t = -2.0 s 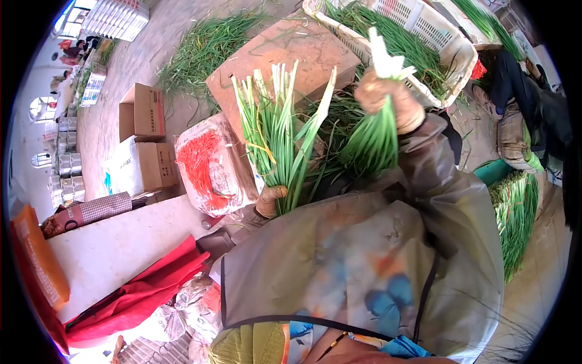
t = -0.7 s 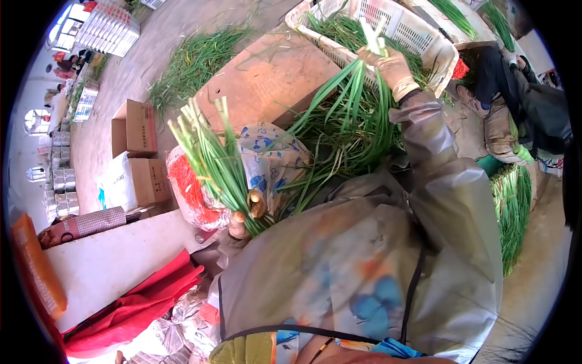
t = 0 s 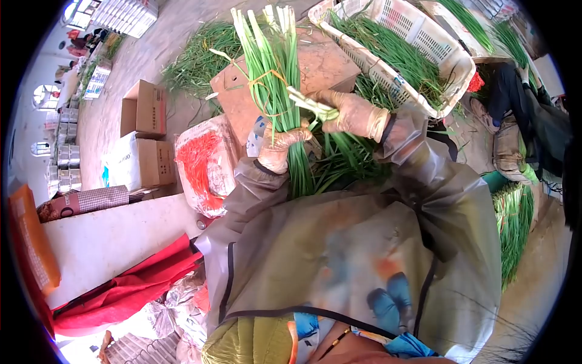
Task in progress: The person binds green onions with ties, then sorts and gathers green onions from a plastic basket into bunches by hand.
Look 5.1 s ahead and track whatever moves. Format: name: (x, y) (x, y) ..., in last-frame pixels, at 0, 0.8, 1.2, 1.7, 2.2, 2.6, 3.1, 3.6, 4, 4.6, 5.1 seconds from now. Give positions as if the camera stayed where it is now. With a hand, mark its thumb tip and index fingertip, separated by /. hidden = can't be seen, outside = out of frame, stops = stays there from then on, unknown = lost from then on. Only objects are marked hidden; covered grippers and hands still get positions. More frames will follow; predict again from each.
bunch of green onions with yellowed leaves: (280, 102) (293, 131) (281, 140) (282, 133) (282, 134) (283, 139) (286, 142) (279, 140) (273, 140) (256, 131) (249, 141)
bunch of cleaned green onions: (335, 129) (345, 114) (350, 125) (381, 112) (342, 128) (334, 132) (363, 128) (359, 126) (335, 133) (345, 121) (401, 92)
left hand: (308, 135)/(301, 120) (289, 177)/(310, 153) (288, 164)/(301, 145) (293, 160)/(296, 142) (294, 170)/(295, 149) (294, 170)/(298, 148) (293, 178)/(296, 156) (294, 170)/(294, 149) (293, 163)/(291, 154) (277, 157)/(277, 149) (262, 169)/(267, 164)
right hand: (327, 126)/(316, 97) (318, 84)/(315, 77) (326, 111)/(327, 106) (362, 86)/(359, 87) (317, 116)/(320, 118) (308, 128)/(311, 126) (346, 121)/(340, 117) (333, 103)/(335, 103) (314, 136)/(316, 130) (327, 110)/(326, 108) (396, 44)/(386, 45)

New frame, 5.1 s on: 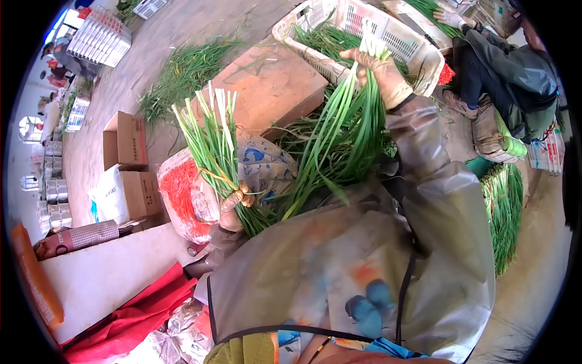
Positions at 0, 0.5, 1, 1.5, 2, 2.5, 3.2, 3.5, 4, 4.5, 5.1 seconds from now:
bunch of green onions with yellowed leaves: (223, 168) (260, 107) (218, 129) (246, 158) (250, 166) (236, 169) (229, 170) (249, 170) (256, 144) (247, 122) (204, 195)
bunch of cleaned green onions: (364, 100) (318, 122) (372, 98) (319, 129) (325, 137) (342, 125) (340, 114) (313, 117) (291, 132) (298, 138) (353, 100)
left hand: (238, 194)/(243, 189) (283, 126)/(282, 118) (233, 152)/(237, 144) (237, 198)/(259, 191) (246, 201)/(267, 198) (237, 196)/(249, 194) (234, 199)/(245, 197) (253, 208)/(267, 189) (258, 164)/(274, 138) (275, 141)/(271, 127) (192, 183)/(186, 160)
right hand: (353, 52)/(345, 55) (288, 97)/(287, 77) (368, 42)/(369, 39) (293, 101)/(289, 96) (301, 123)/(297, 124) (331, 96)/(334, 100) (313, 91)/(314, 81) (283, 86)/(282, 74) (265, 115)/(262, 103) (271, 116)/(271, 107) (341, 52)/(344, 50)

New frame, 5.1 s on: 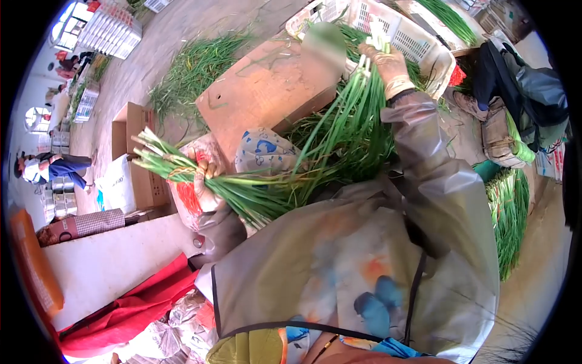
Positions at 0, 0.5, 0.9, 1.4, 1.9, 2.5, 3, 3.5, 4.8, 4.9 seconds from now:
bunch of green onions with yellowed leaves: (214, 184) (265, 83) (264, 85) (245, 102) (255, 111) (286, 115) (277, 119) (272, 125) (266, 119) (264, 121)
bunch of cleaned green onions: (366, 96) (315, 110) (317, 113) (322, 126) (391, 86) (347, 83) (347, 97) (348, 104) (353, 101) (363, 87)
left hand: (202, 172)/(197, 149) (307, 110)/(284, 89) (297, 107)/(273, 86) (275, 106)/(263, 95) (277, 120)/(264, 106) (291, 131)/(315, 124) (292, 132)/(294, 124) (292, 144)/(290, 131) (285, 130)/(279, 122) (284, 132)/(278, 124)
right hand: (355, 47)/(358, 45) (291, 79)/(291, 56) (291, 92)/(291, 70) (302, 112)/(301, 95) (390, 40)/(386, 38) (316, 44)/(313, 43) (315, 76)/(317, 65) (322, 87)/(320, 70) (335, 76)/(335, 67) (347, 72)/(348, 64)

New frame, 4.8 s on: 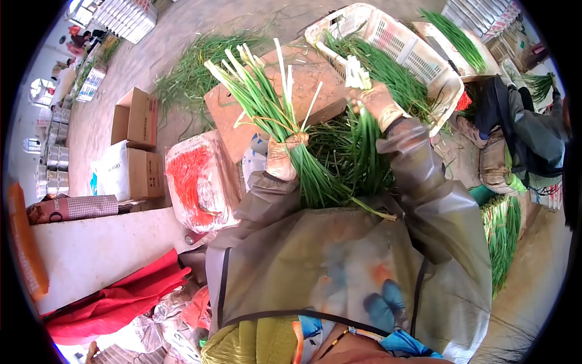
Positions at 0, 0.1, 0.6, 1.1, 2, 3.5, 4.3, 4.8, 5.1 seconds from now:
bunch of green onions with yellowed leaves: (280, 126) (278, 128) (294, 136) (279, 129) (293, 130) (286, 134) (231, 173) (300, 112) (265, 131)
bunch of cleaned green onions: (366, 118) (376, 105) (357, 112) (400, 95) (349, 124) (336, 141) (394, 114) (343, 138) (368, 142)
left hand: (299, 140)/(292, 130) (297, 141)/(291, 132) (311, 156)/(306, 139) (303, 148)/(299, 128) (306, 145)/(309, 139) (304, 141)/(301, 131) (239, 178)/(242, 152) (320, 134)/(316, 119) (283, 130)/(279, 117)
right hand: (352, 92)/(353, 83) (363, 89)/(365, 81) (340, 82)/(338, 75) (392, 56)/(388, 50) (328, 103)/(328, 87) (318, 125)/(320, 116) (389, 79)/(391, 78) (328, 128)/(326, 96) (352, 123)/(345, 108)

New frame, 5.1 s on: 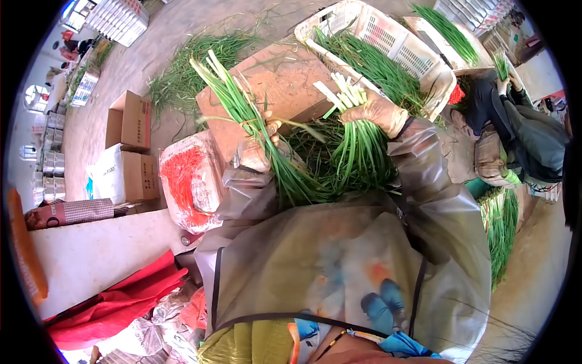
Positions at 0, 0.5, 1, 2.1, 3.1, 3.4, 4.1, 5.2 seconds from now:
bunch of green onions with yellowed leaves: (256, 127) (266, 121) (284, 126) (304, 115) (300, 127) (306, 123) (277, 136) (324, 118)
bunch of cleaned green onions: (360, 135) (351, 141) (381, 113) (351, 114) (359, 121) (347, 121) (383, 108) (355, 144)
left hand: (274, 125)/(270, 113) (287, 120)/(281, 112) (289, 132)/(301, 127) (323, 132)/(319, 124) (309, 136)/(318, 130) (319, 138)/(325, 123) (281, 146)/(291, 139) (344, 136)/(344, 122)
right hand: (343, 116)/(336, 101) (334, 134)/(325, 118) (382, 87)/(376, 77) (335, 92)/(336, 77) (348, 94)/(344, 91) (336, 98)/(334, 88) (380, 81)/(378, 73) (340, 117)/(341, 98)

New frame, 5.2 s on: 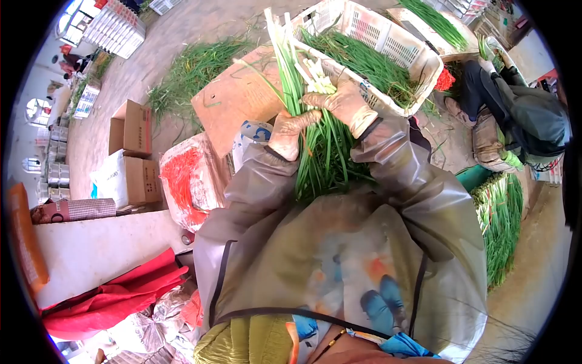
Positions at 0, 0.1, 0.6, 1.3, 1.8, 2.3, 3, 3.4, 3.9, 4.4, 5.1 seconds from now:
bunch of green onions with yellowed leaves: (295, 100) (295, 98) (292, 107) (300, 134) (288, 116) (303, 98) (254, 144) (278, 113) (309, 118) (291, 112) (283, 116)
bunch of cleaned green onions: (327, 123) (331, 120) (339, 128) (454, 63) (421, 71) (358, 99) (413, 72) (428, 88) (342, 99) (349, 98) (360, 108)
left hand: (314, 115)/(315, 102) (314, 110)/(317, 100) (317, 117)/(312, 105) (313, 142)/(313, 137) (307, 126)/(302, 107) (331, 106)/(321, 85) (263, 132)/(259, 124) (277, 117)/(292, 110) (316, 135)/(323, 116) (304, 118)/(303, 102) (287, 118)/(303, 110)
right hand: (309, 97)/(311, 81) (314, 97)/(314, 84) (326, 108)/(326, 98) (505, 28)/(485, 17) (436, 26)/(429, 19) (338, 68)/(348, 50) (438, 32)/(434, 28) (451, 46)/(443, 34) (308, 61)/(312, 50) (326, 59)/(331, 53) (331, 77)/(324, 68)

